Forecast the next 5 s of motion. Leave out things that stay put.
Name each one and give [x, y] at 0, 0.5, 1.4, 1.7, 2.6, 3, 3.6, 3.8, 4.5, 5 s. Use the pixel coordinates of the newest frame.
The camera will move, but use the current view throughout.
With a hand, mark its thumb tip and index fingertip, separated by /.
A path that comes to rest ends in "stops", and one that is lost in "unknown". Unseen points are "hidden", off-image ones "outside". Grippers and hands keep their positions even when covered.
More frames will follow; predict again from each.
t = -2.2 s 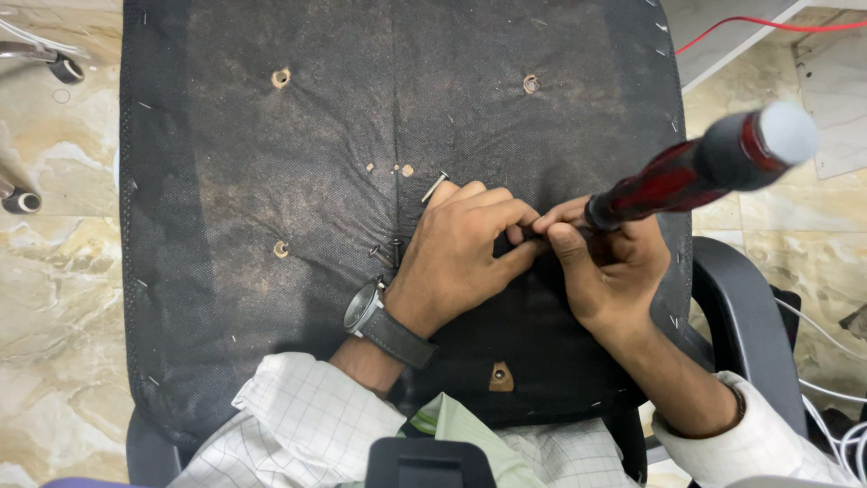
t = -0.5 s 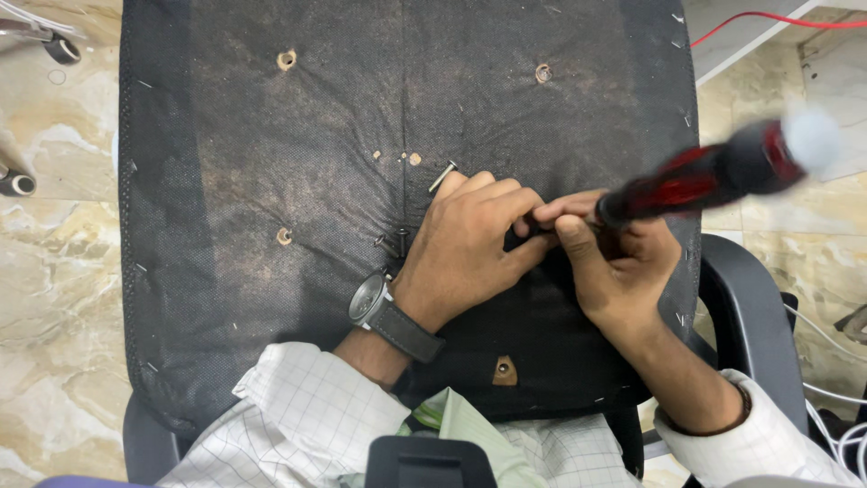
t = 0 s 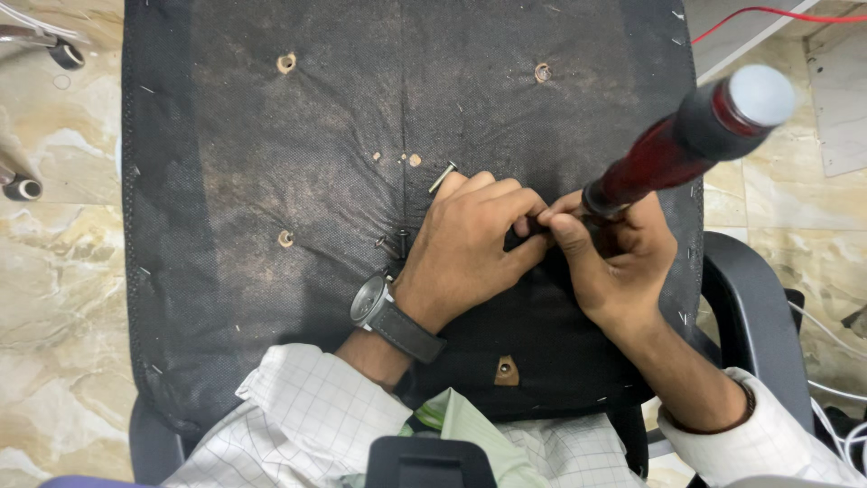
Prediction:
red and black screwdriver: [654, 161] [673, 154] [667, 151] [661, 166] [633, 133] [652, 136] [666, 151] [675, 180] [629, 138] [642, 146]
right hand: [563, 214]/[579, 199] [570, 209]/[569, 202] [569, 208]/[565, 196] [561, 213]/[575, 205] [571, 209]/[568, 196] [577, 207]/[568, 190] [578, 209]/[571, 201] [563, 212]/[576, 206] [569, 209]/[562, 197] [583, 210]/[562, 195]

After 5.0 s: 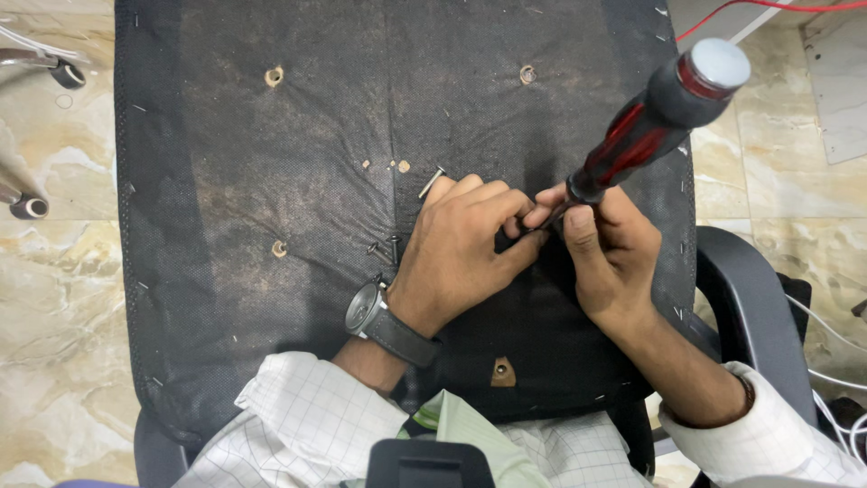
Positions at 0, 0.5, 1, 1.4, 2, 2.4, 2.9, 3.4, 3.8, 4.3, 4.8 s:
red and black screwdriver: [627, 145] [659, 171] [650, 140] [644, 134] [625, 134] [605, 155] [628, 153] [624, 164] [594, 198] [610, 169] [617, 153]
right hand: [571, 210]/[551, 196] [553, 212]/[560, 202] [584, 204]/[555, 198] [582, 205]/[558, 198] [567, 207]/[552, 195] [550, 219]/[549, 206] [558, 216]/[548, 204] [556, 221]/[546, 206] [546, 223]/[542, 217] [552, 222]/[551, 213] [556, 214]/[547, 205]

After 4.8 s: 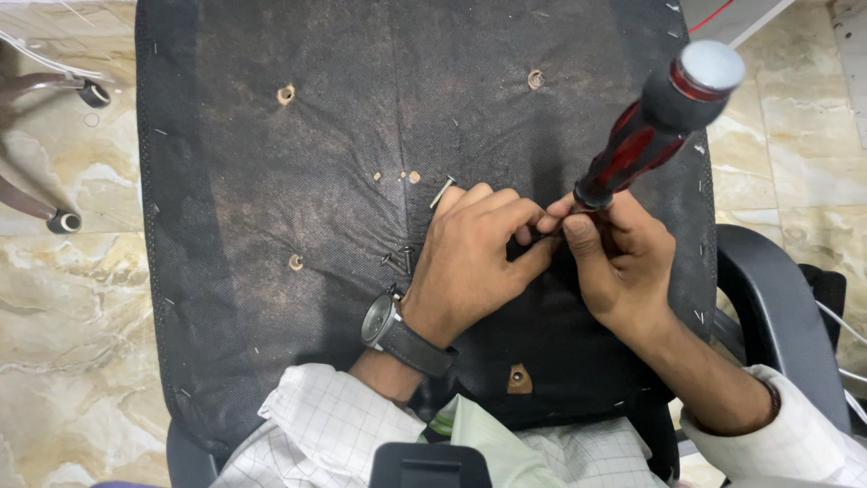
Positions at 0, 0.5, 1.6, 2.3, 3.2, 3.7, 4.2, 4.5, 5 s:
red and black screwdriver: [633, 150] [652, 136] [668, 166] [671, 152] [671, 120] [612, 153] [615, 131] [619, 129] [653, 155]
right hand: [570, 216]/[562, 207] [570, 208]/[584, 195] [562, 219]/[567, 214] [573, 213]/[570, 201] [584, 204]/[574, 187] [563, 223]/[549, 209] [560, 217]/[541, 200] [568, 212]/[543, 202] [567, 216]/[572, 204]

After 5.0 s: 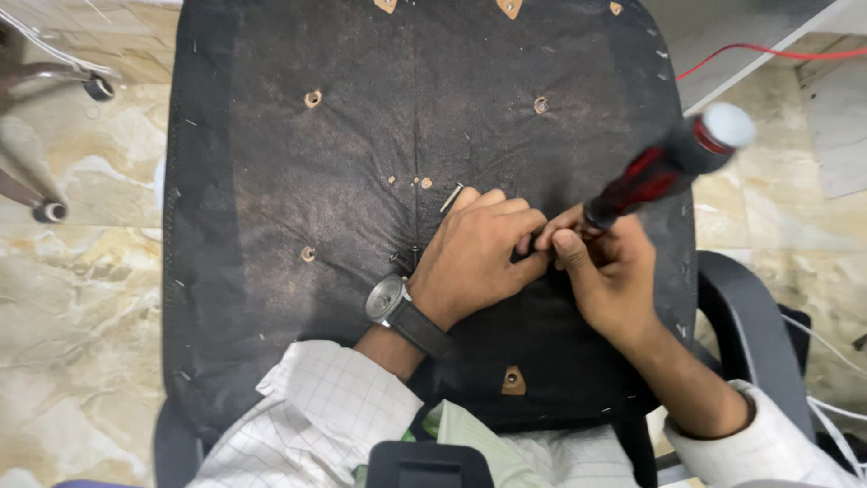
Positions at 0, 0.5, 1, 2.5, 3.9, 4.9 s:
red and black screwdriver: [643, 182] [643, 167] [654, 175] [623, 170] [659, 162] [623, 175]
right hand: [564, 231]/[568, 221] [574, 231]/[572, 214] [602, 234]/[571, 210] [568, 231]/[562, 222] [575, 223]/[577, 212] [559, 234]/[560, 220]

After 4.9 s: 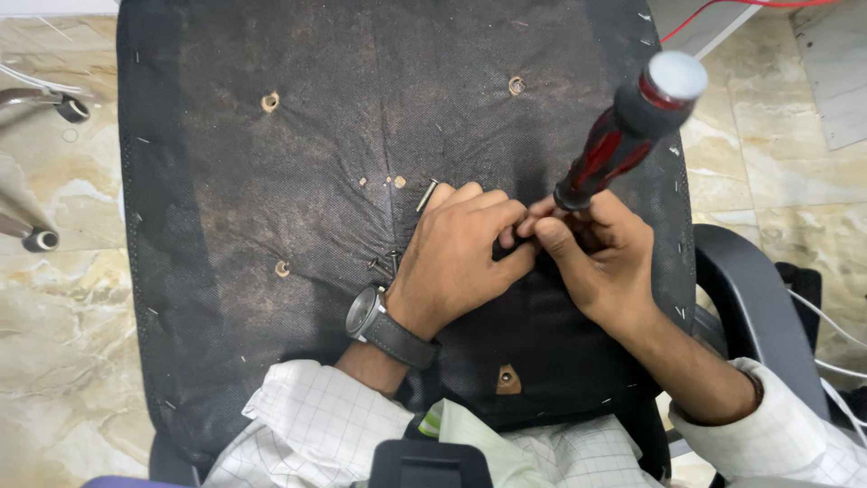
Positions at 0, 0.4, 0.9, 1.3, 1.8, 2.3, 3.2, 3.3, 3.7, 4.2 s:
red and black screwdriver: [606, 155] [629, 147] [601, 155] [603, 142] [612, 148] [565, 184] [610, 162] [599, 153] [611, 166] [603, 147]

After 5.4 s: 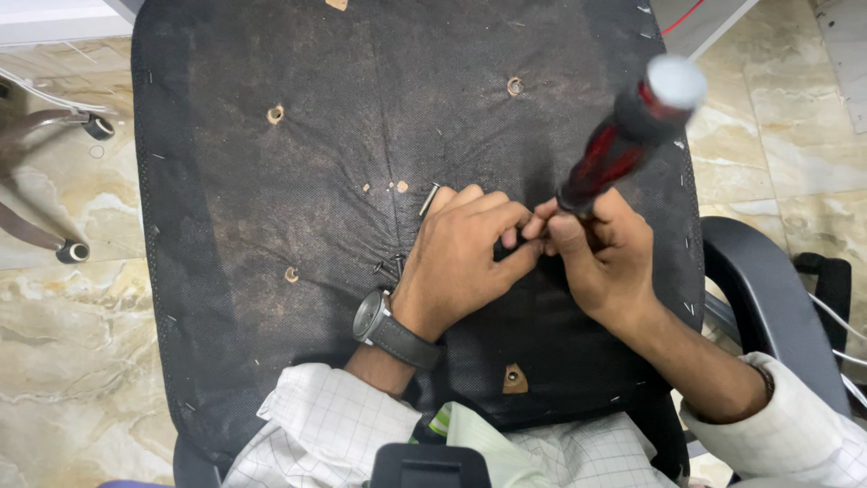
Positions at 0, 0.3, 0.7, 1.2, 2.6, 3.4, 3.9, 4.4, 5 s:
red and black screwdriver: [608, 159] [589, 172] [582, 155] [602, 166] [582, 122] [614, 149] [631, 174] [613, 150] [571, 120]
right hand: [553, 215]/[549, 211] [551, 225]/[542, 217] [561, 215]/[536, 205] [544, 221]/[546, 213] [550, 214]/[536, 205] [542, 221]/[549, 207] [538, 224]/[548, 216] [542, 220]/[549, 205] [550, 214]/[538, 205]

